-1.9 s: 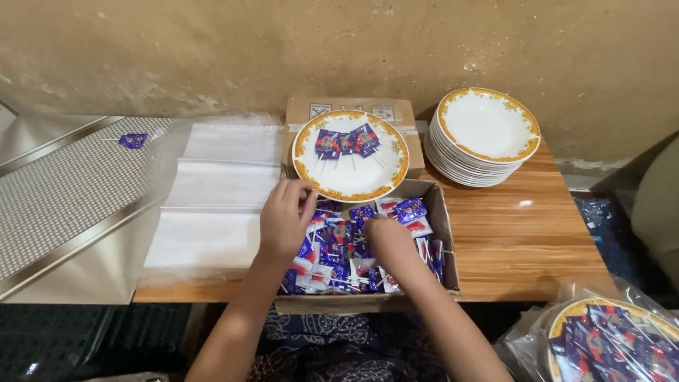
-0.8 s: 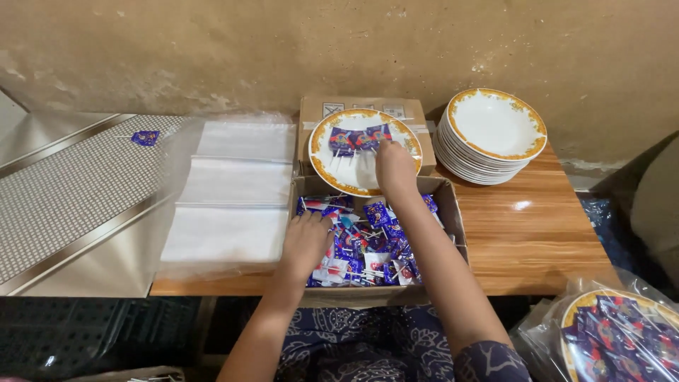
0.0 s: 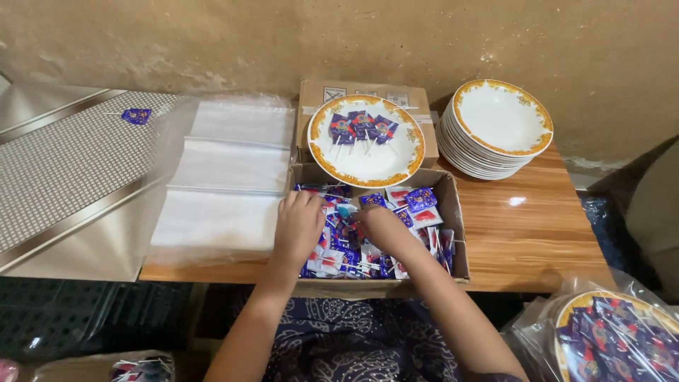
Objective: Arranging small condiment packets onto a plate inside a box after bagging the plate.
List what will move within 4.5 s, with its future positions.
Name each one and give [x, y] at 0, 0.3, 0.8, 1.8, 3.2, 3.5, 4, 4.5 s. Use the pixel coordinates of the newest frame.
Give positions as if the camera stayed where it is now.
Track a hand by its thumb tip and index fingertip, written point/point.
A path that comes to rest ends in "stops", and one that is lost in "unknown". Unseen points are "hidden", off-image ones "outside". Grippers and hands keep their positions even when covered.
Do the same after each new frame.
purple wrapped lollipop: hidden hidden [372, 215] [387, 211] [417, 209] [417, 193] [397, 145] [383, 128]
left hand: [320, 210]/[325, 207] [323, 212]/[329, 209] [332, 210]/[341, 205] [348, 264]/[354, 240] [325, 237]/[326, 231] [316, 242]/[315, 241] stops
right hand: [358, 226]/[353, 224] [353, 242]/[353, 213] [357, 222]/[363, 209] [396, 203]/[396, 198] [435, 229]/[433, 222] [438, 212]/[437, 206] [419, 161]/[418, 160] [392, 146]/[395, 142]

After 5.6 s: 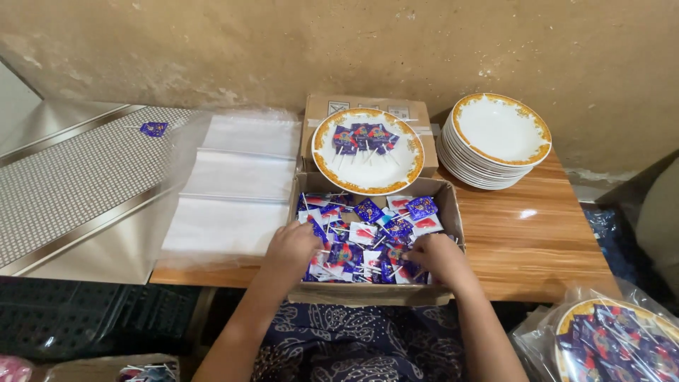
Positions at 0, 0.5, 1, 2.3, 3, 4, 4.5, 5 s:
purple wrapped lollipop: [339, 254] [361, 180] [350, 153] [357, 140] [346, 135] stops
purple wrapped lollipop: [397, 258] [391, 256] [391, 251] [374, 146] [384, 133] stops
left hand: [321, 250]/[319, 251] [338, 188]/[339, 189] [326, 166]/[330, 167] [349, 141]/[347, 139] [340, 185]/[345, 182] [307, 234]/[326, 227] [305, 237]/[326, 232] [321, 276]/[316, 277]
right hand: [405, 256]/[413, 259] [408, 257]/[407, 256] [410, 259]/[406, 256] [387, 161]/[389, 161] [377, 156]/[380, 152] [335, 268]/[339, 268] [382, 243]/[380, 242] [371, 273]/[375, 268]

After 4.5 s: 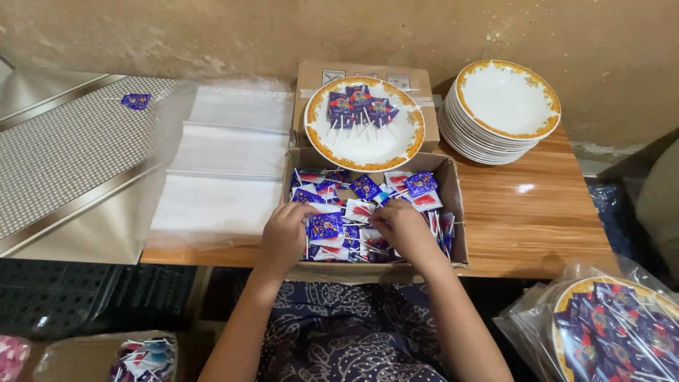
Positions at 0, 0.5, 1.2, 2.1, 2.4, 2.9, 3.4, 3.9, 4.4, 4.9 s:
purple wrapped lollipop: hidden hidden hidden [398, 215] [405, 225] [398, 206] [399, 138] [388, 111] [380, 104] [380, 104]
purple wrapped lollipop: hidden hidden hidden [315, 226] [319, 230] [324, 233] [328, 233] [327, 233] [328, 232] [360, 159]
left hand: [296, 218]/[318, 213] [313, 257]/[308, 259] [312, 248]/[315, 254] [303, 233]/[308, 230] [305, 241]/[309, 240] [307, 237]/[311, 235] [311, 238]/[313, 236] [309, 238]/[312, 236] [303, 238]/[314, 236] [334, 170]/[338, 168]
right hand: [377, 224]/[374, 222] [365, 253]/[370, 248] [366, 240]/[367, 238] [403, 225]/[411, 200] [422, 240]/[425, 238] [427, 215]/[425, 213] [435, 155]/[437, 156] [406, 137]/[415, 137] [399, 132]/[401, 136] [416, 164]/[417, 166]

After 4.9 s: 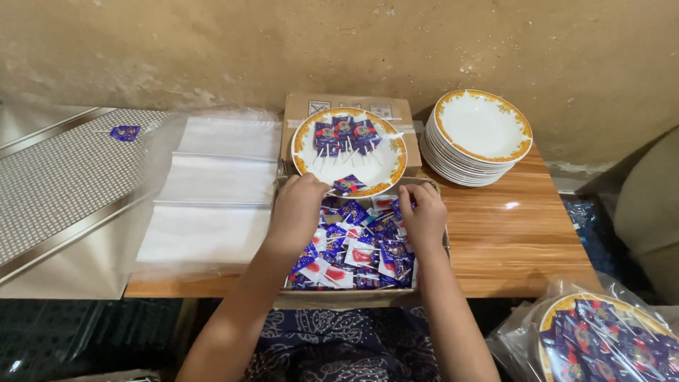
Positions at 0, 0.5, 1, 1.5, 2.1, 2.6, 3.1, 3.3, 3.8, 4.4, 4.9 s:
purple wrapped lollipop: [348, 185] [336, 159] [331, 131] [329, 127] stops
purple wrapped lollipop: hidden hidden hidden hidden hidden hidden hidden hidden [356, 228] [324, 205] [316, 199]
left hand: [323, 197]/[327, 195] [313, 177]/[320, 169] [319, 146]/[324, 141] [331, 160]/[328, 145] [325, 231]/[328, 225] [316, 228]/[321, 223] [321, 234]/[324, 228] [320, 236]/[325, 231] [331, 238]/[339, 232] [303, 216]/[308, 214] [298, 215]/[301, 213]
right hand: [401, 188]/[403, 191] [398, 190]/[400, 193] [396, 192]/[398, 194] [398, 193]/[397, 197] [389, 221]/[380, 212] [376, 229]/[376, 227] [382, 227]/[379, 223] [385, 238]/[382, 230] [362, 233]/[363, 223] [383, 227]/[379, 224] [372, 237]/[377, 234]

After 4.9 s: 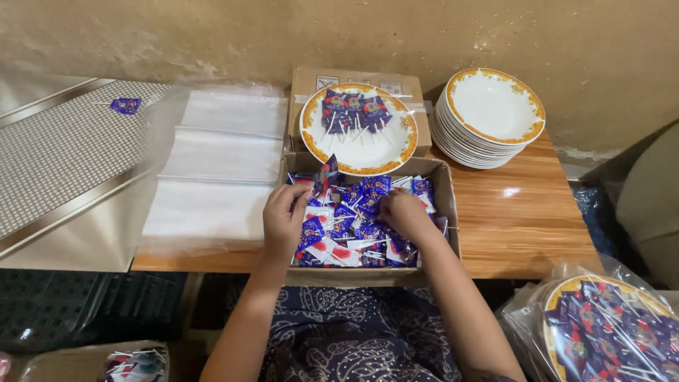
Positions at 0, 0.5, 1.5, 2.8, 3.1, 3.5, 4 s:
purple wrapped lollipop: [327, 175] [325, 181] [328, 176] [346, 189] stops
purple wrapped lollipop: hidden hidden hidden [396, 130] [399, 128] [378, 122] [368, 114]
right hand: [379, 217]/[384, 215] [372, 217]/[370, 213] [370, 216]/[362, 219] [414, 146]/[417, 147] [414, 144]/[419, 147] [391, 141]/[398, 141] [382, 132]/[383, 132]

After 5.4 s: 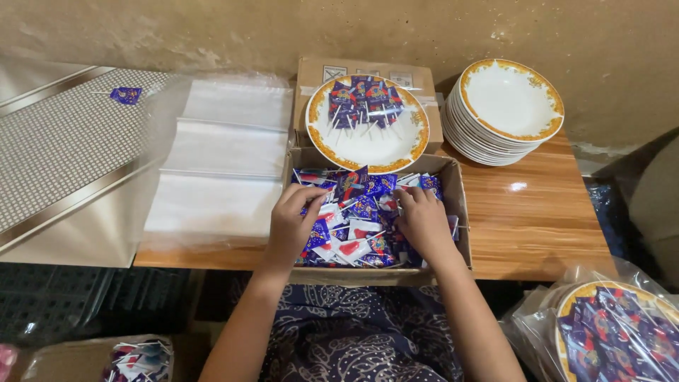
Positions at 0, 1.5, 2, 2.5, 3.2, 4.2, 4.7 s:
purple wrapped lollipop: [352, 184] [351, 133] [337, 109] [337, 102] stops
purple wrapped lollipop: hidden [363, 230] [364, 228] [351, 232] [375, 141] [360, 100] [359, 96]
left hand: [322, 196]/[327, 192] [323, 145]/[325, 141] [321, 124]/[320, 119] [328, 139]/[322, 123] [325, 199]/[329, 196] [325, 202]/[330, 196] [298, 190]/[303, 182]
right hand: [402, 220]/[397, 199] [374, 242]/[366, 217] [383, 241]/[367, 215] [374, 234]/[371, 235] [403, 153]/[402, 151] [370, 123]/[371, 123] [375, 194]/[376, 188]

